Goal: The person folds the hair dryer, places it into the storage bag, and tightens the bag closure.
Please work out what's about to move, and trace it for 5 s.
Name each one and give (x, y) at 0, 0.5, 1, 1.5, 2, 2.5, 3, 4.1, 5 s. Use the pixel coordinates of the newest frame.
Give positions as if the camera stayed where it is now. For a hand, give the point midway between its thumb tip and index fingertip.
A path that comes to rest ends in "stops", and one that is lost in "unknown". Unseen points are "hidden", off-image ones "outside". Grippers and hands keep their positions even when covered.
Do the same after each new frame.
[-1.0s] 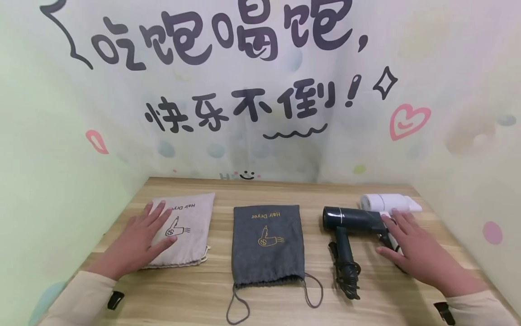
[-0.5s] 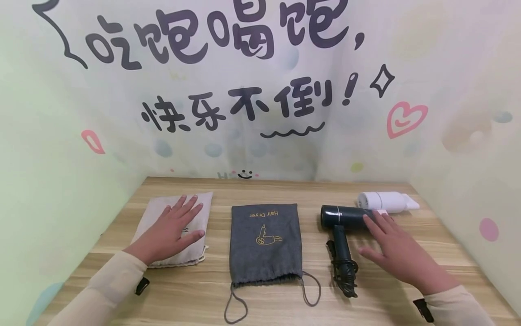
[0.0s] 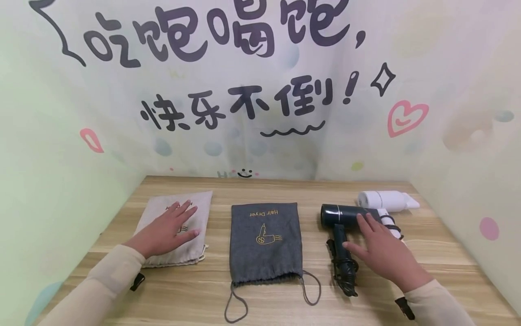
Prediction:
dark green hair dryer: (340, 225) (340, 225) (340, 225) (340, 225) (340, 224) (341, 225) (340, 210) (321, 209) (311, 213)
left hand: (196, 220) (187, 233) stops
right hand: (349, 230) (336, 234) (336, 235) (334, 242) (339, 240) (343, 241) (344, 230) (338, 233) (336, 233)

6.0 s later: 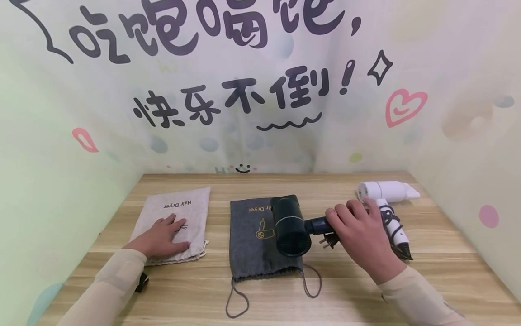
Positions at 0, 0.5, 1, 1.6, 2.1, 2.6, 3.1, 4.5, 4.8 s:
dark green hair dryer: (300, 225) (299, 224) (296, 219) (287, 213) (286, 213) (283, 210) (283, 209) (281, 215) (280, 217)
left hand: (187, 233) (187, 233) (208, 217) (265, 216) (285, 216) (278, 216) (278, 213) (271, 225) (268, 229)
right hand: (335, 215) (333, 214) (332, 212) (320, 207) (312, 206) (309, 206) (306, 206) (300, 216) (298, 217)

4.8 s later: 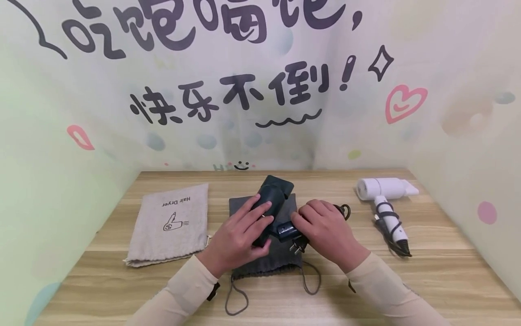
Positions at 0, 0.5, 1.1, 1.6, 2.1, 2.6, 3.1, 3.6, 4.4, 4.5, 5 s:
dark green hair dryer: (279, 216) (280, 217) (282, 219) (282, 219) (283, 219) (285, 222) (286, 223) (283, 221) (284, 227) stops
left hand: (268, 227) (269, 230) (271, 232) (270, 236) (271, 238) (274, 241) (273, 243) (269, 240) (269, 242) (268, 242) (265, 242)
right hand: (297, 215) (298, 218) (298, 220) (296, 222) (294, 225) (292, 228) (293, 228) (300, 226) (302, 236) (302, 237) (299, 242)

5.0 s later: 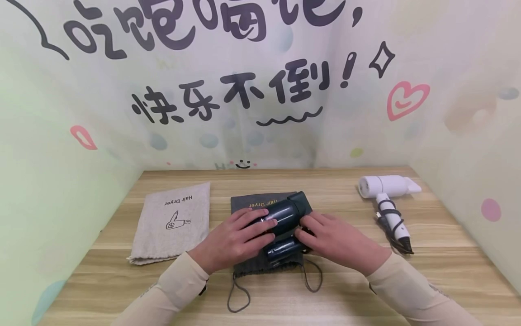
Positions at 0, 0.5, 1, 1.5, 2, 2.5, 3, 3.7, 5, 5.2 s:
dark green hair dryer: (284, 225) (284, 226) (284, 223) (287, 215) (292, 214) (295, 213) (294, 217) (293, 224) stops
dark gray drawstring bag: (260, 254) (260, 254) (260, 254) (264, 237) (267, 236) (268, 234) (264, 220) (262, 205) (255, 201) (254, 201)
left hand: (266, 240) (265, 236) (255, 231) (260, 263) (258, 253) (260, 235) (263, 222) (263, 212) (270, 215) (271, 215)
right hand: (300, 240) (302, 244) (304, 238) (308, 233) (311, 232) (315, 232) (314, 236) (312, 245) (309, 241) (307, 240)

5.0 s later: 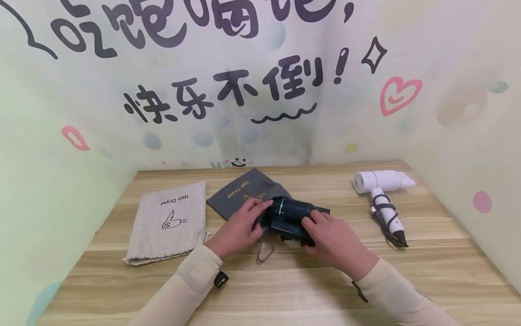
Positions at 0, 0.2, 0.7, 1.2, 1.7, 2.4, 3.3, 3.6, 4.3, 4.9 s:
dark green hair dryer: (293, 219) (291, 220) (292, 219) (289, 220) (288, 219) (285, 219) (278, 217) (277, 217) (282, 221) (280, 225)
left hand: (265, 213) (267, 213) (269, 221) (269, 218) (271, 221) (263, 232) (262, 233) (261, 233) (269, 225) (274, 233)
right hand: (304, 238) (303, 237) (301, 234) (296, 235) (296, 233) (292, 231) (278, 232) (278, 235) (297, 212) (288, 215)

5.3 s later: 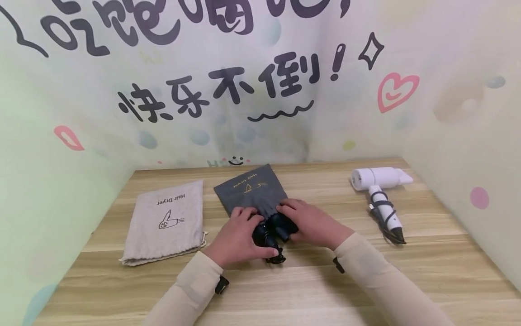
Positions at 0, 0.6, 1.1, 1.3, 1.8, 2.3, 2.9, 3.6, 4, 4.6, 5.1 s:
dark gray drawstring bag: (253, 194) (269, 192) (268, 192) (267, 192) (268, 194) (268, 195) (271, 194) (272, 195) (272, 195) stops
left hand: (269, 234) (262, 228) (257, 237) (255, 236) (254, 236) (253, 237) (254, 236) (253, 229) (246, 226) stops
right hand: (281, 222) (274, 227) (275, 226) (274, 226) (275, 228) (280, 227) (285, 226) (283, 232) stops

